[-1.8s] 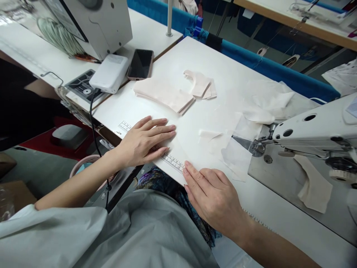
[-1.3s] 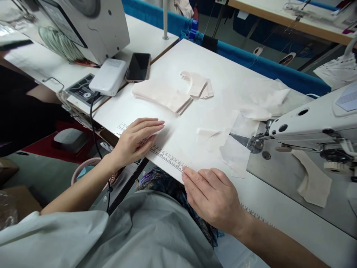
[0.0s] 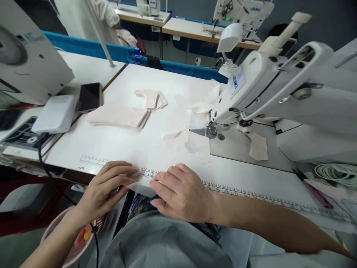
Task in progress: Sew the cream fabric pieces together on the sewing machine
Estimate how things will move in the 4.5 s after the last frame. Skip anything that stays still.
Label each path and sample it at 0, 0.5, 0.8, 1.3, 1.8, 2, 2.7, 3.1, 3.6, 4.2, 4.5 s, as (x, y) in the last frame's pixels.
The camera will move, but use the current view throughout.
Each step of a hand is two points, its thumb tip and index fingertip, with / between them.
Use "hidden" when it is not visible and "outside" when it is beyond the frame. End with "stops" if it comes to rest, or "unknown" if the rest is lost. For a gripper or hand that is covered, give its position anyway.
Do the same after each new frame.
long sheer cream fabric piece: (144, 182) (197, 158) (202, 149) (202, 149) (202, 147) (201, 147) (200, 146) (199, 147) (197, 147) (191, 134) (189, 129)
left hand: (127, 184)/(135, 183) (203, 156)/(194, 156) (205, 143)/(199, 143) (213, 136)/(205, 137) (207, 133)/(204, 136) (206, 133)/(202, 136) (204, 135)/(201, 136) (204, 134)/(202, 136) (203, 133)/(201, 133) (206, 153)/(206, 143) (206, 148)/(207, 138)
right hand: (151, 200)/(151, 183) (208, 166)/(208, 143) (215, 158)/(211, 147) (215, 157)/(208, 156) (214, 157)/(208, 159) (212, 156)/(208, 159) (212, 155)/(208, 160) (218, 151)/(210, 150) (212, 154)/(208, 144) (211, 153)/(208, 142) (211, 147)/(208, 137)

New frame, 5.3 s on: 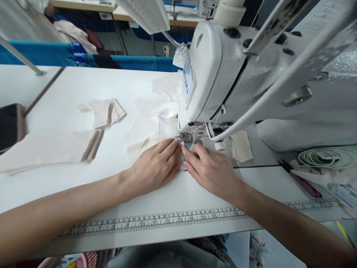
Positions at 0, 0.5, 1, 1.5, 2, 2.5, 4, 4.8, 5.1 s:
long sheer cream fabric piece: (154, 141) (156, 140) (156, 139) (159, 136) (163, 138) (170, 144) stops
left hand: (178, 164)/(180, 152) (178, 164)/(180, 150) (177, 162)/(179, 149) (177, 163)/(180, 148) (182, 174)/(183, 159) (181, 170)/(181, 170) (182, 166)/(184, 167) stops
right hand: (186, 161)/(183, 147) (185, 160)/(182, 147) (186, 157)/(183, 146) (201, 137)/(203, 140) (194, 161)/(189, 159) (191, 169)/(188, 167) (196, 176)/(188, 168) stops

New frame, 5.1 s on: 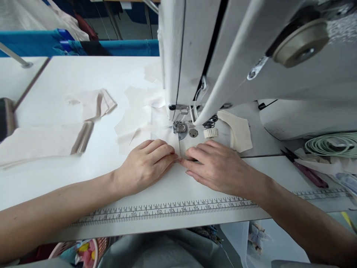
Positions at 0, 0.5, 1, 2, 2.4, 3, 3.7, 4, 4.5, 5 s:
long sheer cream fabric piece: (161, 134) (160, 133) (160, 134) (158, 134) (158, 133) (158, 130) (150, 121) (152, 122) stops
left hand: (173, 160)/(178, 156) (172, 160)/(177, 156) (172, 160)/(176, 157) (173, 160)/(177, 157) (172, 161)/(174, 161) (173, 156)/(175, 156) (172, 145)/(175, 141) (170, 145)/(175, 142) stops
right hand: (188, 168)/(182, 161) (189, 167)/(182, 163) (191, 166)/(184, 164) (191, 166)/(179, 161) (190, 167)/(179, 163) (189, 163)/(179, 158) (187, 153)/(177, 145) (190, 153)/(178, 146) (190, 154)/(181, 147) (190, 155)/(181, 148)

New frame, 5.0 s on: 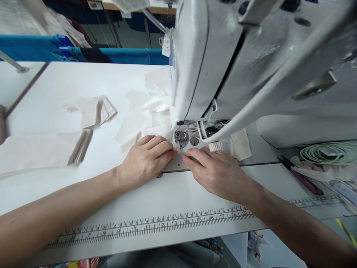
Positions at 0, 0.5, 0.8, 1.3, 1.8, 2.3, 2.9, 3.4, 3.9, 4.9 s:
long sheer cream fabric piece: (155, 130) (156, 130) (156, 130) (155, 133) (154, 135) (154, 135) (150, 126) (149, 125) (157, 117) (153, 113)
left hand: (173, 154)/(175, 153) (172, 154)/(176, 152) (173, 154)/(174, 154) (172, 158)/(174, 158) (172, 165)/(179, 159) (174, 167)/(177, 159) (170, 155)/(175, 148) (172, 153)/(176, 144) (161, 134)/(164, 127) (82, 121)/(86, 124)
right hand: (193, 164)/(183, 157) (193, 164)/(183, 157) (193, 163)/(184, 156) (193, 161)/(180, 155) (193, 161)/(180, 156) (193, 160)/(179, 153) (191, 153)/(179, 143) (195, 136)/(198, 143) (197, 145)/(195, 148) (191, 157)/(183, 155)

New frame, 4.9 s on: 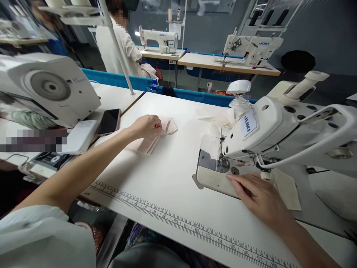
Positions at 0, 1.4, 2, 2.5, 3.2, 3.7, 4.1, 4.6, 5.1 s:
long sheer cream fabric piece: (209, 138) (210, 135) (204, 132) stops
small sheer cream fabric piece: (158, 131) (212, 184) (212, 184) (215, 185) (212, 180) (212, 183) stops
long sheer cream fabric piece: hidden hidden hidden hidden hidden (132, 161) (170, 185) (165, 188) (181, 192)
left hand: (161, 129)/(159, 131) (210, 142)/(212, 137) (211, 180)/(213, 174) (213, 183)/(214, 174) (189, 173)/(188, 172) (143, 145)/(139, 147) (166, 179)/(166, 179) (170, 221)/(176, 191) (187, 181)/(183, 174)
right hand: (234, 182)/(226, 178) (222, 199)/(215, 183) (221, 194)/(215, 181) (220, 197)/(219, 187) (221, 193)/(220, 184) (225, 193)/(219, 185) (230, 192)/(221, 186) (225, 198)/(215, 192) (226, 199)/(214, 191)

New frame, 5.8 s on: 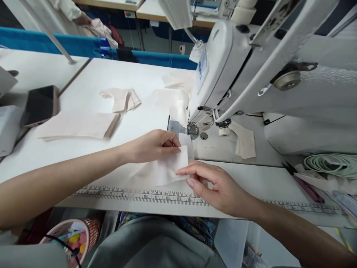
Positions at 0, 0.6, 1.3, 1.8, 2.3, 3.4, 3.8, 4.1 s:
small sheer cream fabric piece: (186, 143) (193, 148) (192, 147) (193, 150) hidden (184, 134) stops
long sheer cream fabric piece: (166, 168) (171, 158) (170, 156) (171, 156) (170, 156) (172, 143) stops
left hand: (182, 151)/(179, 153) (182, 137)/(182, 139) (183, 136)/(181, 139) (186, 135)/(182, 140) (185, 135)/(183, 140) (173, 159)/(177, 158) (175, 159)/(178, 160) (177, 159)/(178, 160)
right hand: (189, 179)/(177, 176) (193, 161)/(185, 162) (192, 159)/(184, 164) (198, 150)/(189, 148) (192, 150)/(190, 142) (193, 150)/(186, 141) stops

